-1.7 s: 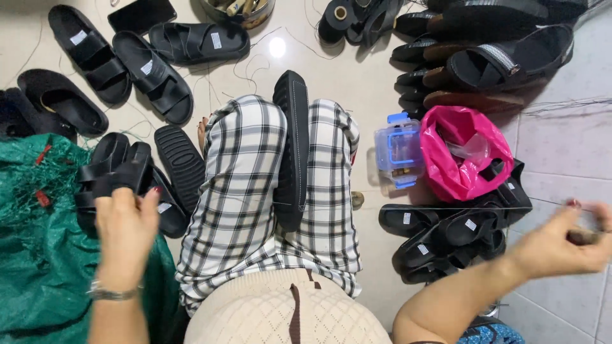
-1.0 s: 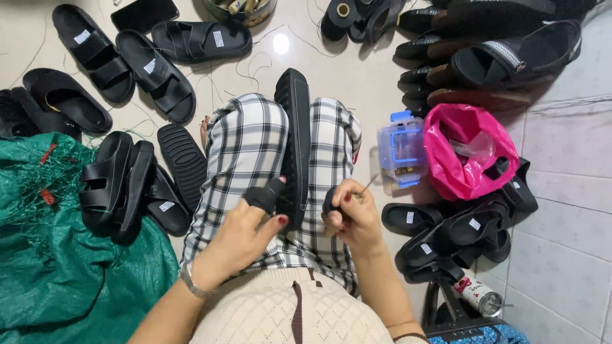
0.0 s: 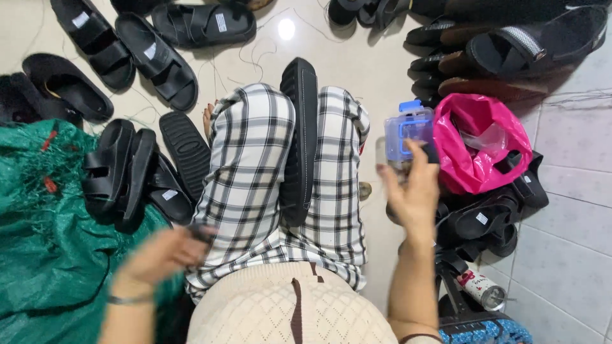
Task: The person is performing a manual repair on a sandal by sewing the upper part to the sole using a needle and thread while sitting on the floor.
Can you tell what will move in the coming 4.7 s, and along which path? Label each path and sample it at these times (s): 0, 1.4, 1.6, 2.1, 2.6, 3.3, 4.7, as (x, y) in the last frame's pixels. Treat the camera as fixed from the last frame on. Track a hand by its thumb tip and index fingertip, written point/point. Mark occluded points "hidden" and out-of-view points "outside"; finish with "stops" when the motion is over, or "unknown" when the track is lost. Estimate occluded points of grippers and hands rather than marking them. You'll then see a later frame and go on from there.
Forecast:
sewing awl: (405, 172) (322, 202) (316, 200) (309, 198) (326, 214) (352, 220) (340, 205)
thin sewing thread: hidden hidden (287, 206) (291, 203) (301, 206) (307, 200) (308, 199)
left hand: (192, 232)/(190, 244) (302, 220)/(299, 160) (292, 218)/(279, 191) (293, 218)/(288, 206) (308, 229)/(283, 214) (288, 227)/(250, 183) (276, 227)/(251, 232)
right hand: (381, 175)/(390, 149) (324, 202)/(309, 192) (323, 203)/(320, 195) (322, 205)/(316, 197) (355, 232)/(326, 201) (327, 223)/(329, 197) (324, 215)/(325, 181)

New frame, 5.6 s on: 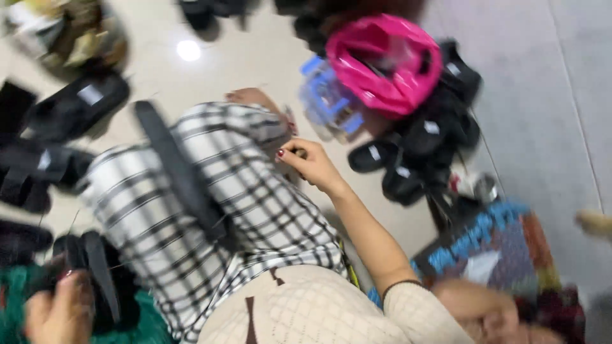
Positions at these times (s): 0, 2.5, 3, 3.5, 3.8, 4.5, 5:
black sandal with white sole stitching: (182, 174) (182, 174) (182, 174) (182, 174) (182, 174) (182, 174) (165, 160)
sewing awl: (298, 154) hidden hidden hidden (366, 150) (246, 195) (244, 190)
thin sewing thread: hidden (210, 237) (210, 237) (210, 237) (210, 237) (205, 221) (212, 221)
black slide sandal with white label: (409, 172) (396, 163) (380, 141) (381, 147) (414, 164) stops
right hand: (283, 156)/(280, 158) (378, 183)/(377, 190) (348, 133)/(353, 150) (368, 178)/(380, 182) (364, 146)/(370, 129) (256, 203)/(222, 195) (254, 199)/(217, 198)

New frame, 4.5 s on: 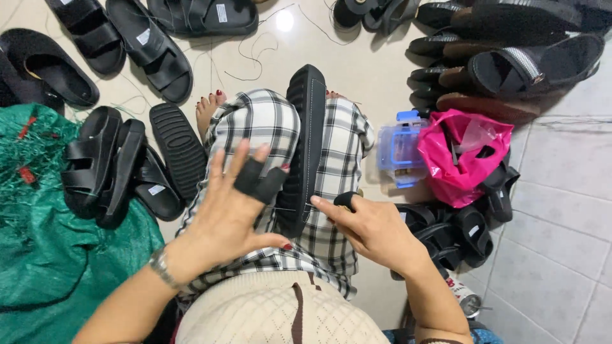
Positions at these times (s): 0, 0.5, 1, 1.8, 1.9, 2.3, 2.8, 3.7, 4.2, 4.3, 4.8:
black sandal with white sole stitching: (303, 151) (305, 148) (299, 146) (307, 148) (306, 153) (309, 150) (307, 148) (307, 148) (307, 148) (307, 148) (309, 131)
sewing awl: (337, 210) (341, 207) (330, 211) (316, 213) (314, 215) (330, 223) (350, 234) (327, 233) (492, 220) (420, 231) (363, 213)
thin sewing thread: (285, 209) (286, 211) (286, 216) (287, 225) (289, 224) (298, 222) (308, 220) (292, 217) (286, 205) (284, 212) hidden
left hand: (285, 245)/(283, 167) (290, 233)/(296, 162) (299, 227)/(294, 172) (273, 241)/(266, 239) (273, 246)/(278, 243) (295, 230)/(285, 224) (295, 241)/(280, 197) (278, 226)/(276, 199) (176, 193)/(168, 180) (249, 224)/(241, 216) (290, 218)/(284, 201)
right hand: (338, 221)/(317, 198) (342, 217)/(314, 199) (345, 229)/(311, 201) (327, 224)/(318, 212) (328, 222)/(320, 210) (325, 221)/(315, 208) (327, 237)/(327, 224) (337, 228)/(325, 209) (475, 209)/(487, 186) (400, 219)/(407, 194) (348, 209)/(342, 201)

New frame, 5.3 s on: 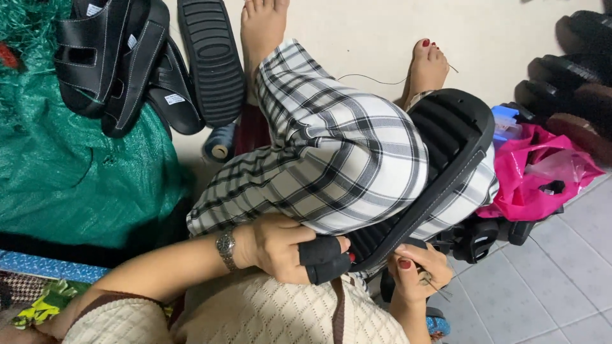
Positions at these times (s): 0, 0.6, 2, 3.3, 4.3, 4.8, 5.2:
black sandal with white sole stitching: (435, 182) (438, 182) (465, 267) (465, 267) (445, 235) (448, 262) (450, 270)
sewing awl: (427, 279) (428, 277) (447, 322) (409, 292) (399, 281) (388, 281) (382, 282)
thin sewing thread: hidden hidden (358, 289) (332, 260) (344, 273) (350, 279) (352, 266)
left hand: (333, 246)/(346, 257) (331, 243)/(345, 257) (308, 326)/(307, 308) (58, 200)/outside (346, 268)/(382, 217) (330, 290)/(321, 279) (343, 274)/(345, 254)
right hand: (404, 260)/(399, 250) (405, 258)/(398, 248) (422, 312)/(410, 307) (404, 291)/(396, 273) (404, 286)/(384, 263) (399, 291)/(398, 281) (393, 292)/(394, 289)

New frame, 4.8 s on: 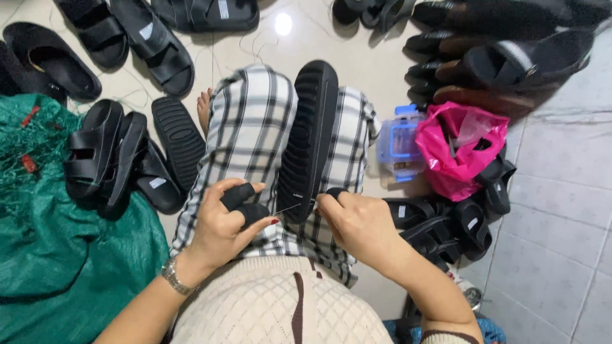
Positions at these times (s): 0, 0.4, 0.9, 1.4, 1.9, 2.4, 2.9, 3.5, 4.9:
black sandal with white sole stitching: (309, 141) (313, 146) (304, 142) (307, 142) (310, 144) (310, 144) (310, 144) (310, 144) (303, 153)
sewing awl: (315, 201) (309, 201) (330, 208) (353, 216) (346, 215) (340, 215) (350, 182) (335, 204) (312, 199)
thin sewing thread: (288, 208) (292, 205) (298, 204) (310, 216) (298, 198) (304, 207) (291, 202) (289, 203) (287, 210)
left hand: (276, 220)/(267, 215) (286, 211)/(286, 200) (295, 222)/(276, 186) (305, 220)/(290, 179) (255, 199)/(252, 197) (270, 240)/(250, 246) (275, 243)/(250, 258) (284, 223)/(288, 152) (266, 226)/(273, 217)
right hand: (326, 206)/(321, 198) (322, 208)/(319, 203) (359, 243)/(332, 210) (323, 229)/(324, 232) (361, 189)/(350, 185) (325, 217)/(323, 206) (328, 180)/(330, 182) (332, 213)/(312, 193) (326, 203)/(325, 200)

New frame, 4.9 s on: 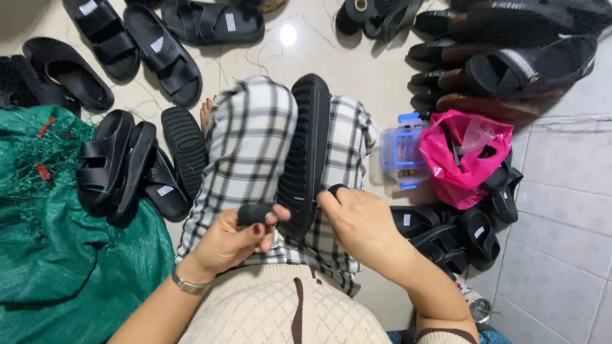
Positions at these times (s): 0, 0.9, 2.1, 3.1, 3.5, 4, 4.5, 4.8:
sewing awl: (314, 202) hidden (340, 218) (364, 185) (351, 195) (336, 207) (331, 206) (324, 206)
thin sewing thread: (290, 212) hidden hidden (312, 210) (303, 209) (292, 208) hidden hidden
left hand: (268, 228)/(276, 220) (304, 227)/(286, 207) (309, 230)/(296, 184) (291, 218)/(264, 227) (188, 195)/(167, 211) (288, 233)/(297, 158) (300, 228)/(305, 162) (301, 232)/(300, 168)
right hand: (328, 206)/(327, 202) (352, 237)/(329, 208) (348, 211)/(333, 201) (346, 184)/(347, 187) (369, 189)/(367, 167) (340, 215)/(317, 196) (339, 219)/(316, 195) (326, 214)/(312, 198)

